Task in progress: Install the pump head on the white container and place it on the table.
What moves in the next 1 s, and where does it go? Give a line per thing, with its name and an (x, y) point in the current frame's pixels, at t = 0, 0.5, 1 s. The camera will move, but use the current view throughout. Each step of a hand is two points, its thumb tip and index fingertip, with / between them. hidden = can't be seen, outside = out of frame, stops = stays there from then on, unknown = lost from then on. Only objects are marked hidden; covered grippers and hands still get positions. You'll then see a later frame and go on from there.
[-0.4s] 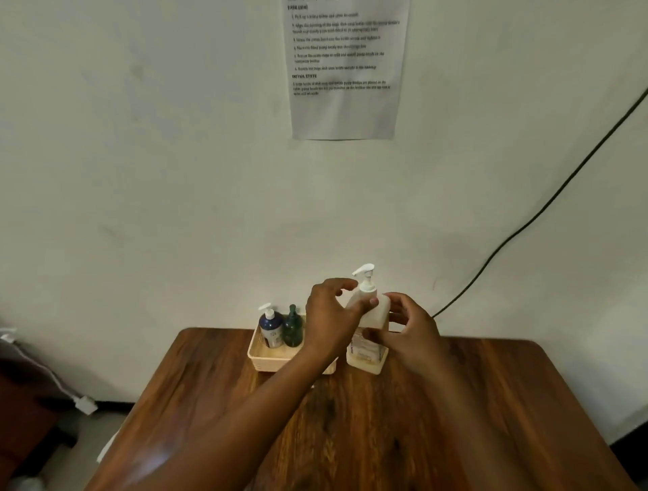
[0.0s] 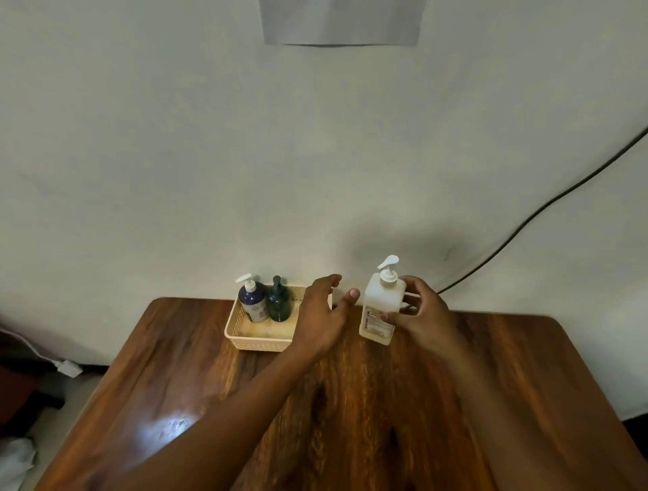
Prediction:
left hand: (354, 286)/(340, 273) (346, 295)/(334, 284) (338, 304)/(327, 291)

